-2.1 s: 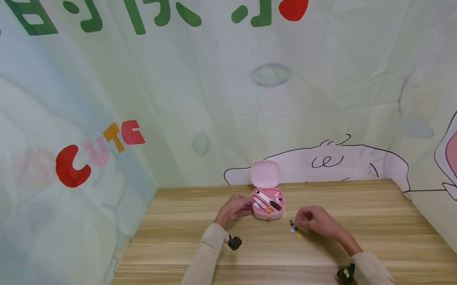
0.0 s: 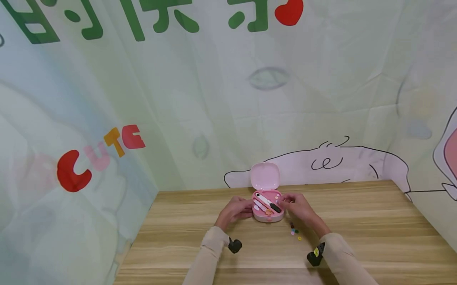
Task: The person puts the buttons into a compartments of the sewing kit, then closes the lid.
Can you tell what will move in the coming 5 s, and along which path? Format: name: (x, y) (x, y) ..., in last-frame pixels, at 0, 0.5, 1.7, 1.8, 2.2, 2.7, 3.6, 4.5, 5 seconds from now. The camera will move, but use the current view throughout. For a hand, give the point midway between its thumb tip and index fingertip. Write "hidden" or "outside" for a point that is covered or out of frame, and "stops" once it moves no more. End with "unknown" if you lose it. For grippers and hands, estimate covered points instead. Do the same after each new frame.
yellow button: (300, 238) (300, 238) (300, 238) (300, 238) (300, 238) (299, 238) (297, 238) (298, 237) (295, 230)
right hand: (270, 200) (269, 195) (280, 212) (282, 215) (286, 228) (287, 234) (287, 234) (289, 234) (286, 227)

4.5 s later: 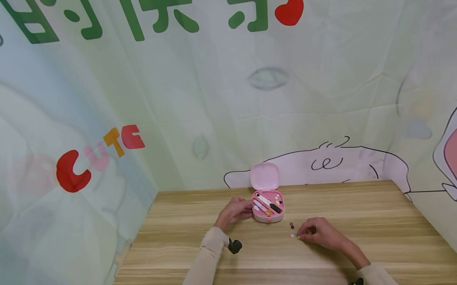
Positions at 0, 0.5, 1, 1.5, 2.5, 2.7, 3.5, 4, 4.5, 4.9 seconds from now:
yellow button: (298, 237) (295, 230) (290, 219) (284, 210) hidden hidden (281, 204) stops
right hand: (289, 235) (287, 228) (280, 216) (273, 209) (269, 204) (269, 203) (271, 200) (271, 199) (271, 196) (275, 199)

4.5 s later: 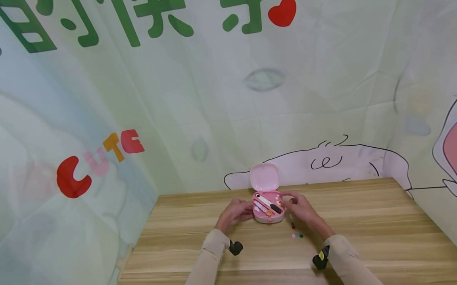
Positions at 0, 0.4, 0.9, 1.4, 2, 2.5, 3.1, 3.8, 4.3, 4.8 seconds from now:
dark red button: (293, 227) (293, 227) (293, 227) (293, 227) (293, 225) (293, 225) (290, 220) (283, 203) (280, 198) (277, 198)
right hand: (271, 197) (275, 200) (280, 212) (282, 223) (283, 224) (283, 224) (281, 217) (271, 202) (272, 197) (271, 193)

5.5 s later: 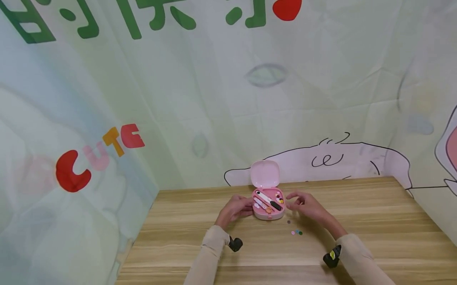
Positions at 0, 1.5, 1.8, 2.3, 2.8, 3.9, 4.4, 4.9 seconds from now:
gray button: (288, 222) (288, 223) (289, 222) (287, 211) (283, 199) (276, 194) stops
right hand: (277, 201) (279, 221) (279, 220) (278, 209) (271, 199) (266, 191) (266, 191) (269, 191)

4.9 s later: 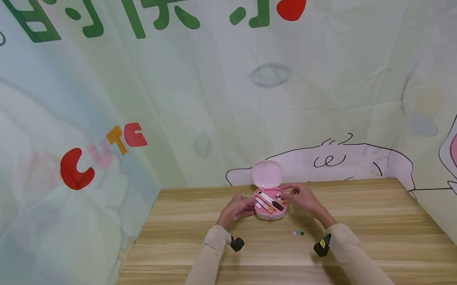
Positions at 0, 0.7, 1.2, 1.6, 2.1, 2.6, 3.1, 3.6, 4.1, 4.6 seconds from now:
dark green button: (302, 234) (302, 234) (302, 234) (302, 233) (302, 233) (302, 230) (293, 218) (284, 202) (277, 196) (275, 193)
right hand: (271, 191) (282, 209) (290, 227) (289, 231) (292, 232) (292, 230) (284, 216) (273, 201) (267, 193) (265, 191)

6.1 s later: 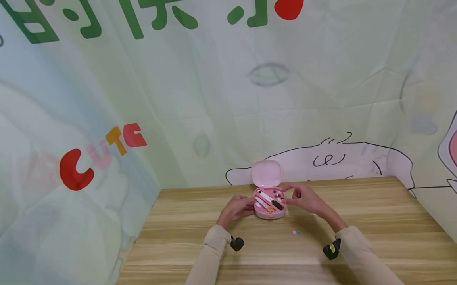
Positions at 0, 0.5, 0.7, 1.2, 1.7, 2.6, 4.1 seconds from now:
light blue button: (298, 233) (298, 233) (298, 233) (299, 232) (299, 231) (300, 230) (281, 194)
right hand: (273, 195) (284, 211) (286, 219) (286, 226) (288, 229) (291, 227) (269, 192)

